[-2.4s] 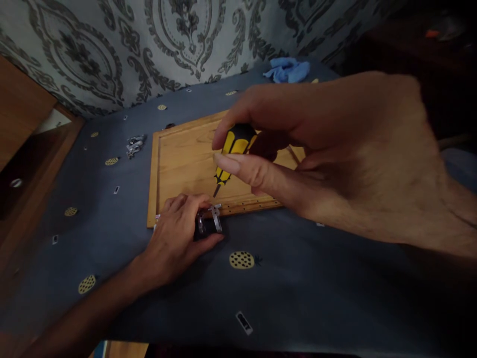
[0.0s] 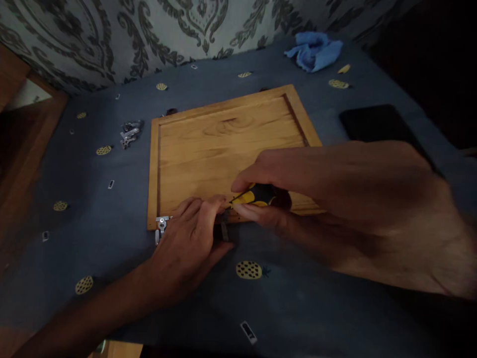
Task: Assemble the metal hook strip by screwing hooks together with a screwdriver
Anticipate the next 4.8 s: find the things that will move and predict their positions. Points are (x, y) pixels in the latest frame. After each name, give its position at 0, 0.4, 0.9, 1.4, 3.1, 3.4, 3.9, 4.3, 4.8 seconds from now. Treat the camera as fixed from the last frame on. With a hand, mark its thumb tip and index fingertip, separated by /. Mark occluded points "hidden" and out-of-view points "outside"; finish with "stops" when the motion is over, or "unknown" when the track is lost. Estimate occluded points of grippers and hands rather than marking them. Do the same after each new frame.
yellow and black screwdriver: (249, 197) (233, 171) (239, 178) stops
left hand: (223, 233)/(231, 207) (169, 209)/(161, 185) (122, 223)/(117, 204) (123, 190)/(122, 178) (130, 149)/(126, 141) (127, 148)/(124, 141) (128, 140)/(126, 134) (131, 130)/(128, 125) (133, 141)/(131, 133)
right hand: (242, 195)/(235, 209) (232, 165)/(231, 160) (247, 179)/(250, 175) (251, 181)/(246, 174) (258, 183)/(252, 172) stops

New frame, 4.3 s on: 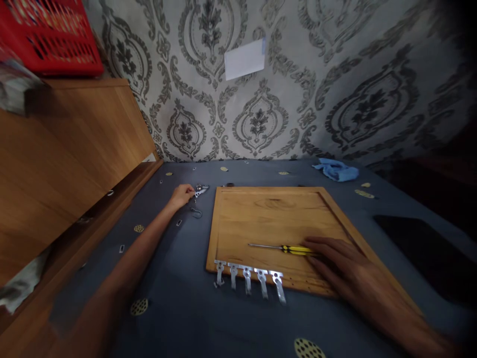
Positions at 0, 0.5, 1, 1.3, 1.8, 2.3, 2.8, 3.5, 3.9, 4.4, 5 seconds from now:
left hand: (198, 188)/(196, 184) (199, 196)/(198, 190) (196, 205)/(196, 198) (195, 207)/(195, 199) (195, 200)/(195, 193) (196, 199)/(194, 193) (197, 202)/(195, 196) (201, 199)/(200, 193) (200, 201)/(200, 195) (195, 206)/(193, 201) (196, 208)/(196, 202)

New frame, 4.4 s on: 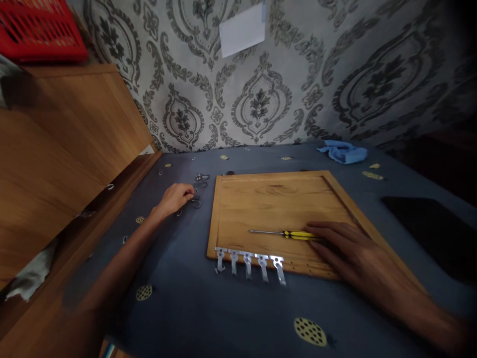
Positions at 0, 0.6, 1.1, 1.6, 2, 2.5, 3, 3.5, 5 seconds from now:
silver metal hook: hidden hidden hidden hidden hidden hidden hidden (193, 203) (291, 274)
left hand: (195, 196)/(193, 192) (197, 199)/(196, 193) (197, 199)/(197, 193) (195, 197)/(195, 191) (197, 199)/(198, 194) (197, 193)/(197, 187) (191, 196)/(193, 196) (186, 206)/(189, 208) (291, 256)/(293, 255)
right hand: (313, 241)/(302, 234) (313, 242)/(304, 233) (315, 242)/(304, 233) (314, 242)/(302, 234) (313, 242)/(302, 233) (313, 242)/(303, 234) (313, 240)/(302, 232) (312, 242)/(303, 233) (297, 291)/(293, 293)

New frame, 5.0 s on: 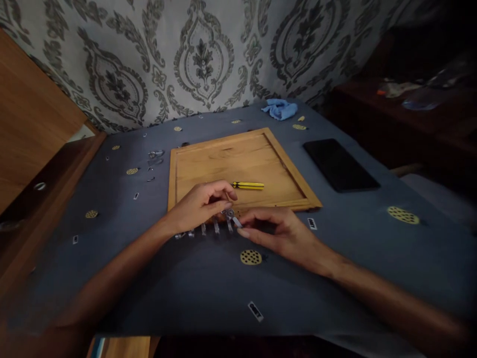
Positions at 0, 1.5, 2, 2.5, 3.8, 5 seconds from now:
silver metal hook: (233, 219) (242, 217) stops
left hand: (233, 205)/(235, 203) (245, 233)/(234, 216) (243, 232)/(235, 217) (241, 231)/(236, 217) (244, 232)/(239, 218) (250, 235)/(237, 217)
right hand: (235, 230)/(236, 233) (240, 226)/(254, 241) (255, 212)/(246, 213) (253, 221)/(237, 217) (259, 220)/(244, 219) (254, 225)/(243, 221)

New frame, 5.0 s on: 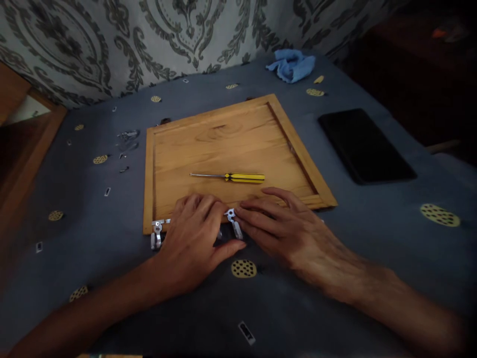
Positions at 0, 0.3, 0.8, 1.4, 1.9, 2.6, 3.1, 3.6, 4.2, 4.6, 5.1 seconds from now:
left hand: (243, 241)/(227, 217) (239, 236)/(229, 219) (242, 239)/(229, 219) (239, 239)/(229, 218) (240, 239)/(230, 217) (239, 243)/(224, 218) (240, 239)/(228, 217) (239, 238)/(228, 217) (239, 240)/(228, 218) (197, 206)/(195, 199) (150, 190)/(150, 187)
right hand: (248, 233)/(234, 225) (247, 232)/(231, 227) (250, 237)/(231, 224) (247, 237)/(233, 233) (247, 242)/(232, 233) (246, 248)/(223, 230) (247, 246)/(225, 231) (248, 239)/(232, 233) (246, 243)/(232, 233) (254, 244)/(230, 234) (256, 242)/(231, 231)

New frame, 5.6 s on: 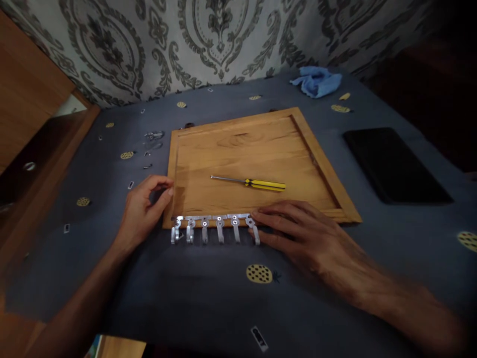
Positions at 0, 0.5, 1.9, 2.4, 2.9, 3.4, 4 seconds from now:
left hand: (173, 188)/(174, 185) (152, 181)/(156, 178) (152, 171)/(154, 174) (233, 204)/(231, 211) (218, 195)/(218, 201) (151, 170)/(153, 174) (157, 174)/(160, 171)
right hand: (273, 250)/(247, 235) (270, 245)/(246, 231) (269, 240)/(246, 236) (265, 240)/(244, 234) (268, 241)/(245, 237) (275, 257)/(247, 236) (270, 242)/(245, 234)

